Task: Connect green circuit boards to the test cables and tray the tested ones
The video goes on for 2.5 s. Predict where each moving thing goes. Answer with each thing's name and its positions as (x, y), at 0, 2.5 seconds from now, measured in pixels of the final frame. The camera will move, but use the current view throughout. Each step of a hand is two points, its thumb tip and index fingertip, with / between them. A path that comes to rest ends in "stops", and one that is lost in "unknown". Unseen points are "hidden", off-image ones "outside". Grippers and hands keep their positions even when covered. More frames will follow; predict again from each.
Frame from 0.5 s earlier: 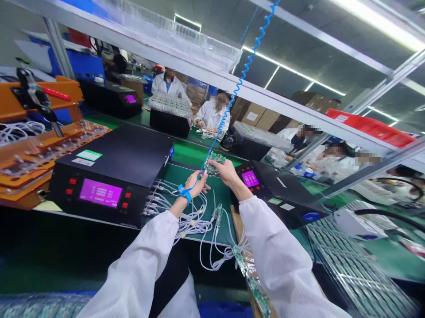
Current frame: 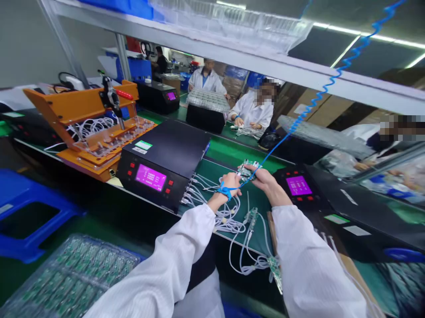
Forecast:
bunch of green circuit boards: (247, 170) outside
right hand: (242, 165)/(244, 164) outside

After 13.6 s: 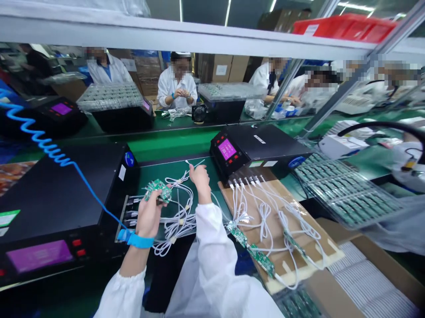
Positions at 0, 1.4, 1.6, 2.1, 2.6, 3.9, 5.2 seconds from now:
bunch of green circuit boards: (157, 191) (143, 169) (142, 169) (144, 169) (146, 169) (150, 170) (147, 170)
white test cable: (191, 166) (166, 172) (165, 172) (166, 175) (168, 175) (172, 171) (172, 172)
left hand: (165, 187)/(164, 187) (151, 163)/(147, 162) (150, 163)/(147, 161) (154, 164)/(151, 162) (156, 165)/(152, 163) (152, 163)/(154, 164) (155, 165)/(148, 163)
right hand: (191, 165)/(201, 166) (173, 172)/(170, 177) (171, 173)/(169, 179) (171, 173)/(169, 179) (173, 172)/(171, 176) stops

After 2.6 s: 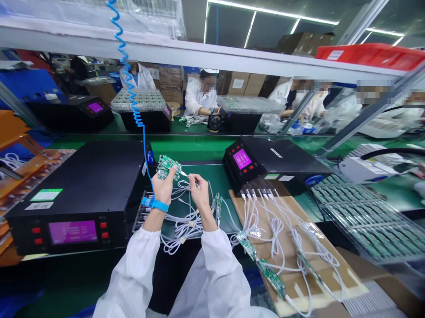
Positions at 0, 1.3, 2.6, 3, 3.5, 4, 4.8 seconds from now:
white test cable: (186, 176) (190, 173) (191, 174) (188, 173) (190, 168) (190, 166) (193, 169)
right hand: (190, 173)/(187, 178) (191, 174)/(187, 175) (190, 174)/(187, 174) (191, 174)/(190, 174) (191, 172)/(188, 169) (186, 172)/(183, 170) (196, 178)/(196, 178)

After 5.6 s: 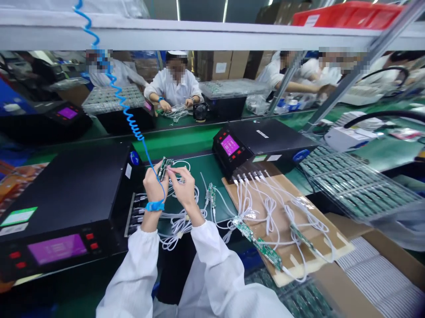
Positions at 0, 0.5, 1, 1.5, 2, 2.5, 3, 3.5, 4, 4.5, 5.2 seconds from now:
bunch of green circuit boards: (162, 170) (161, 170) (162, 170) (164, 169) (157, 169) (151, 175) (152, 215) (156, 217) (147, 188) (133, 183) (137, 183)
white test cable: hidden hidden hidden hidden hidden hidden (161, 184) (163, 184) (172, 180) (166, 178) (165, 182)
left hand: (167, 168)/(163, 161) (166, 169)/(163, 162) (166, 170)/(166, 161) (168, 170)/(167, 160) (160, 172)/(157, 162) (159, 173)/(149, 165) (154, 203)/(148, 196) (157, 211)/(150, 200) (147, 184)/(136, 174) (136, 176)/(121, 165) (143, 178)/(130, 166)
right hand: (169, 171)/(167, 170) (170, 170)/(166, 170) (169, 170)/(165, 169) (170, 169)/(167, 170) (163, 168)/(164, 168) (170, 159)/(170, 159) (168, 180)/(160, 180) (166, 185)/(162, 186) (170, 169)/(169, 171) (164, 179)/(160, 181) (165, 184)/(163, 190)

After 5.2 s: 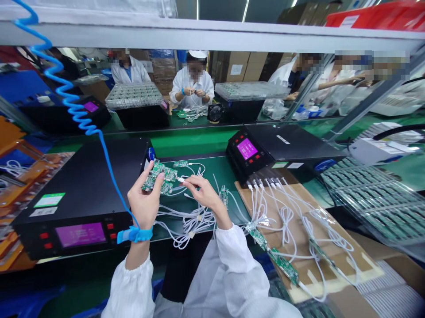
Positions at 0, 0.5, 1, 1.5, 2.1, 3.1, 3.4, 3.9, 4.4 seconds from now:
bunch of green circuit boards: (158, 178) (160, 182) (161, 179) (169, 176) (174, 177) (176, 183) (178, 182) (180, 175) (164, 187)
green circuit board: (166, 172) (169, 176) (170, 173) (175, 168) (179, 169) (181, 172) (183, 172) (185, 167) (173, 154)
white test cable: (183, 180) (184, 185) (186, 179) (189, 169) (191, 169) (192, 169) (193, 169) (194, 168) (190, 163)
left hand: (164, 174)/(152, 161) (168, 177)/(157, 164) (167, 173)/(153, 161) (173, 171)/(168, 172) (181, 175)/(175, 172) (184, 178)/(182, 176) (186, 180)/(185, 175) (185, 176)/(184, 170) (166, 181)/(159, 175)
right hand: (183, 182)/(180, 188) (183, 186)/(182, 191) (187, 184)/(182, 178) (201, 179)/(197, 167) (187, 183)/(186, 182) (188, 180)/(184, 179) (189, 179)/(185, 179) (189, 173)/(186, 173) (174, 154)/(172, 153)

